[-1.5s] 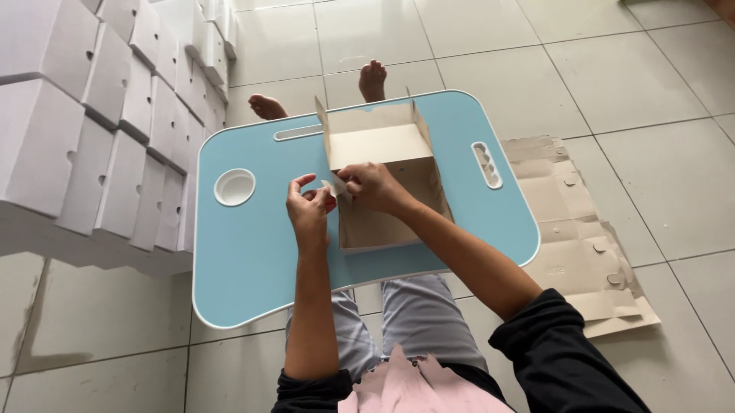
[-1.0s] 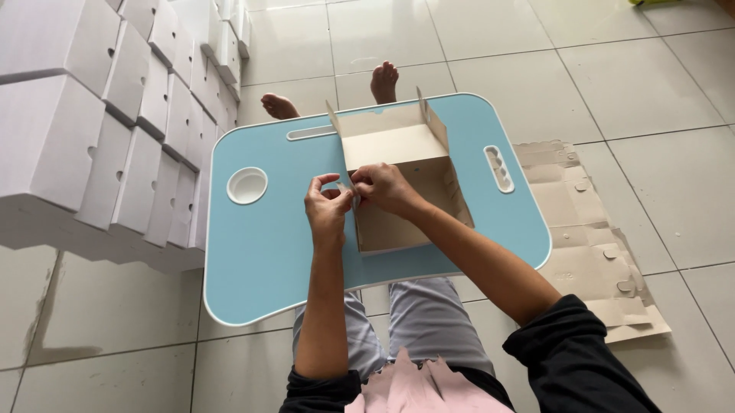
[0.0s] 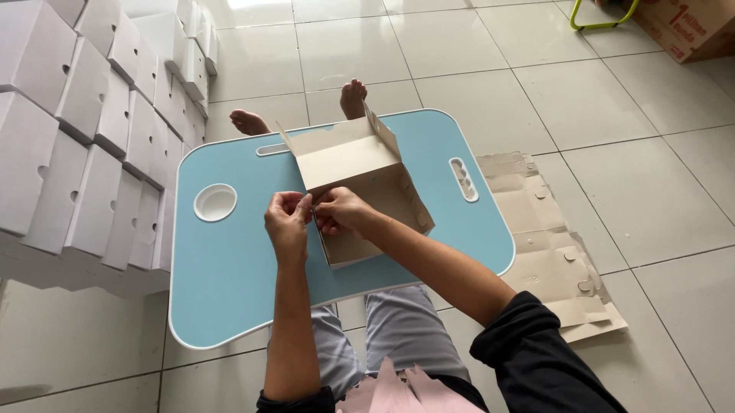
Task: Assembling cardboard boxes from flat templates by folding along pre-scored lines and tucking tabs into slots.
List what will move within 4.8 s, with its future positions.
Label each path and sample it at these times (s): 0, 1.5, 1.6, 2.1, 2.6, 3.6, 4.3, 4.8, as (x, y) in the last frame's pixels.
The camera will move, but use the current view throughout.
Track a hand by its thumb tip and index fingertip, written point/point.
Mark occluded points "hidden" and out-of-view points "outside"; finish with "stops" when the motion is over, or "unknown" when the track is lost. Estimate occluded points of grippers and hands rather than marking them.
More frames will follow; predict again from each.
white cardboard box with hinged lid: (358, 189) (341, 175) (353, 188) (347, 174) (324, 180) stops
left hand: (310, 193)/(300, 194) (306, 167)/(303, 154) (365, 137)/(352, 117) (364, 120)/(369, 111) (381, 145)/(377, 127) (388, 147)/(388, 137) (384, 148)/(380, 133) (300, 203)/(292, 189)
right hand: (314, 209)/(312, 209) (364, 155)/(395, 129) (366, 156)/(393, 132) (385, 149)/(385, 133) (392, 136)/(390, 136) (388, 138)/(392, 142) (386, 144)/(386, 136) (388, 135)/(394, 126)

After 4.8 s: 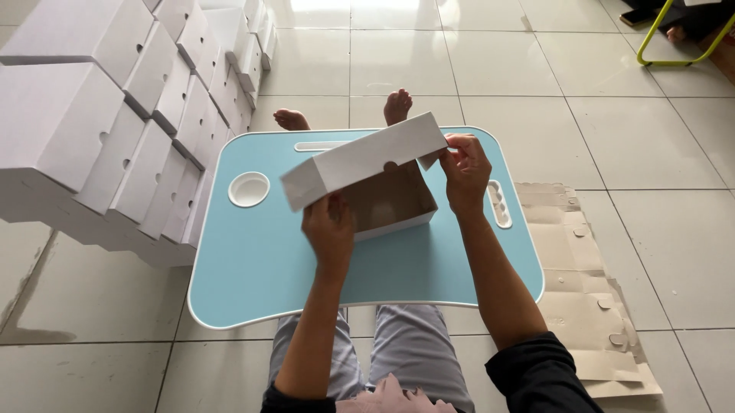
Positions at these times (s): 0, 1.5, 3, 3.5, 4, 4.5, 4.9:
white cardboard box with hinged lid: (370, 178) (394, 188) (398, 190) (399, 189) (399, 185) (395, 196) (378, 203)
left hand: (343, 199)/(339, 185) (339, 186)/(337, 160) (351, 192)/(349, 189) (349, 192)/(340, 188) (343, 186)/(338, 186) (345, 199)/(325, 193) (322, 190)/(293, 148)
right hand: (439, 146)/(446, 138) (348, 178)/(358, 182) (362, 196)/(355, 189) (357, 198)/(356, 189) (347, 196)/(350, 184) (343, 191)/(344, 177) (353, 207)/(348, 200)

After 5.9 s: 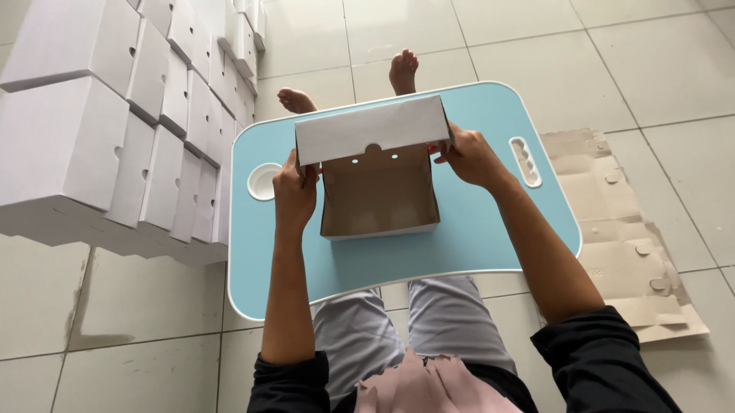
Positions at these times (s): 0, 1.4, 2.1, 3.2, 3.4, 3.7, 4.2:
white cardboard box with hinged lid: (374, 172) (347, 206) (147, 336) (201, 254) (202, 241) (205, 235) (196, 231)
left hand: (308, 163)/(314, 163) (333, 228)/(322, 197) (127, 379)/(91, 391) (182, 287)/(163, 296) (189, 274)/(174, 281) (196, 265)/(179, 276) (266, 206)/(253, 183)
right hand: (441, 143)/(432, 136) (402, 198)/(398, 168) (206, 278)/(187, 255) (223, 232)/(214, 223) (226, 233)/(218, 226) (230, 232)/(223, 224) (299, 200)/(287, 186)

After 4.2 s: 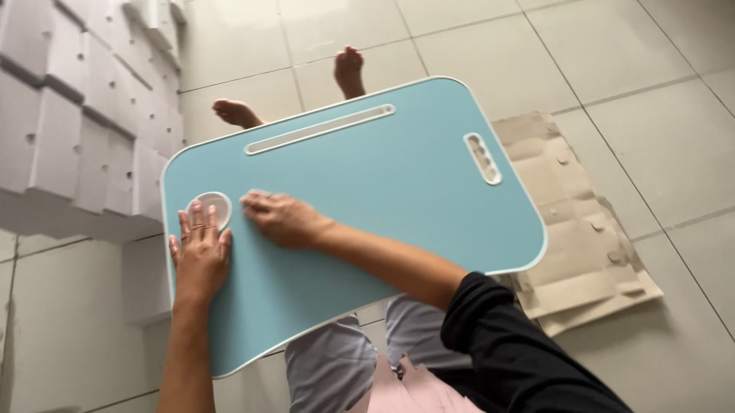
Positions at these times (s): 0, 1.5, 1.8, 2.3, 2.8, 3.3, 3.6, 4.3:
flat cardboard box template: (568, 218) (570, 200) (637, 168) (392, 212) (344, 204) (337, 203) (322, 206) (314, 198)
left hand: (225, 235)/(206, 211) (397, 167)/(378, 137) (394, 162)/(378, 135) (311, 167)/(293, 131) (263, 171)/(242, 133) (348, 326)/(335, 265) (317, 315)/(310, 300) (320, 285)/(319, 258)
right hand: (262, 223)/(247, 210) (583, 170)/(577, 178) (626, 116)/(635, 131) (327, 194)/(335, 201) (318, 231)/(305, 214) (419, 290)/(396, 252) (415, 275)/(394, 268) (399, 264)/(364, 256)

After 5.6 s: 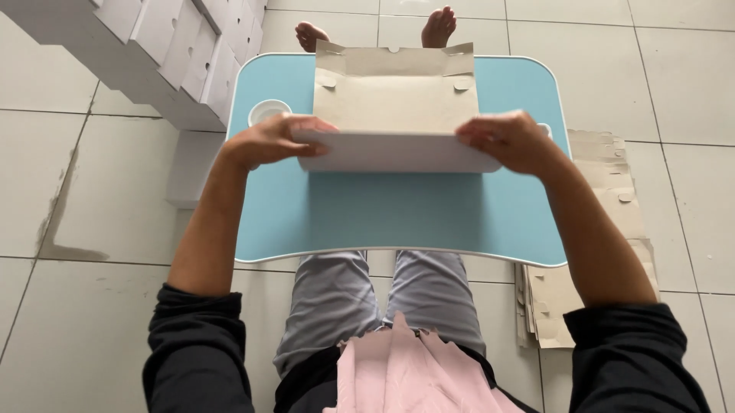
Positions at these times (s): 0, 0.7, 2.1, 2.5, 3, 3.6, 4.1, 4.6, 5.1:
flat cardboard box template: (396, 124) (396, 113) (394, 123) (398, 114) (389, 121) (397, 125) (401, 149) (401, 147) (412, 146)
left hand: (324, 155)/(334, 140) (420, 145)/(422, 110) (401, 110)/(397, 85) (405, 106)/(400, 81) (370, 147)/(371, 100) (370, 169)/(373, 169) (349, 228)/(336, 190) (345, 230)/(338, 198) (357, 241)/(352, 246)
right hand: (466, 144)/(458, 140) (436, 99)/(438, 98) (489, 95)/(507, 85) (453, 102)/(465, 79) (406, 121)/(418, 99) (450, 175)/(454, 176) (440, 213)/(443, 183) (438, 235)/(443, 197) (454, 253)/(455, 237)

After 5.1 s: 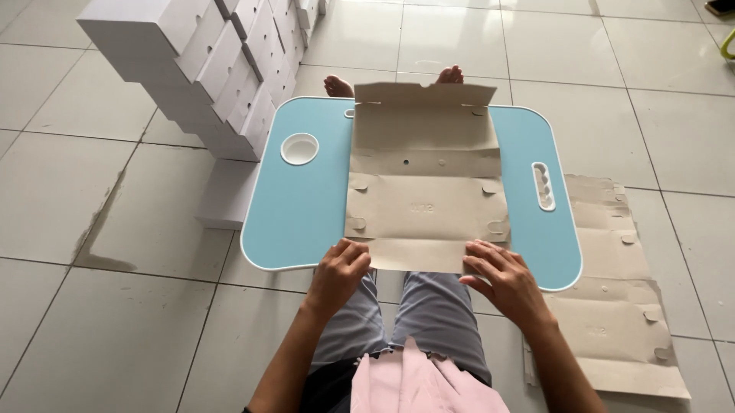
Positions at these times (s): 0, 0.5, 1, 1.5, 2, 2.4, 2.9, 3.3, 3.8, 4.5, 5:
flat cardboard box template: (425, 178) (426, 177) (427, 178) (424, 179) (417, 177) (416, 178) (413, 175) (414, 175) (410, 174) (349, 198) (346, 201)
left hand: (371, 261)/(366, 265) (371, 272)/(359, 237) (356, 260)/(362, 256) (359, 259)/(370, 243) (419, 290)/(418, 255) (417, 291)/(420, 257) (394, 271)/(401, 244) (347, 192)/(341, 169) (412, 191)/(403, 163) (297, 192)/(289, 170) (286, 184)/(279, 161)
right hand: (461, 278)/(463, 262) (473, 269)/(490, 243) (484, 262)/(511, 251) (435, 275)/(446, 255) (498, 236)/(499, 227) (492, 198)/(492, 179) (434, 182)/(453, 163) (432, 184)/(449, 165) (478, 140)/(483, 131) (361, 153)/(368, 134) (340, 154)/(341, 132)

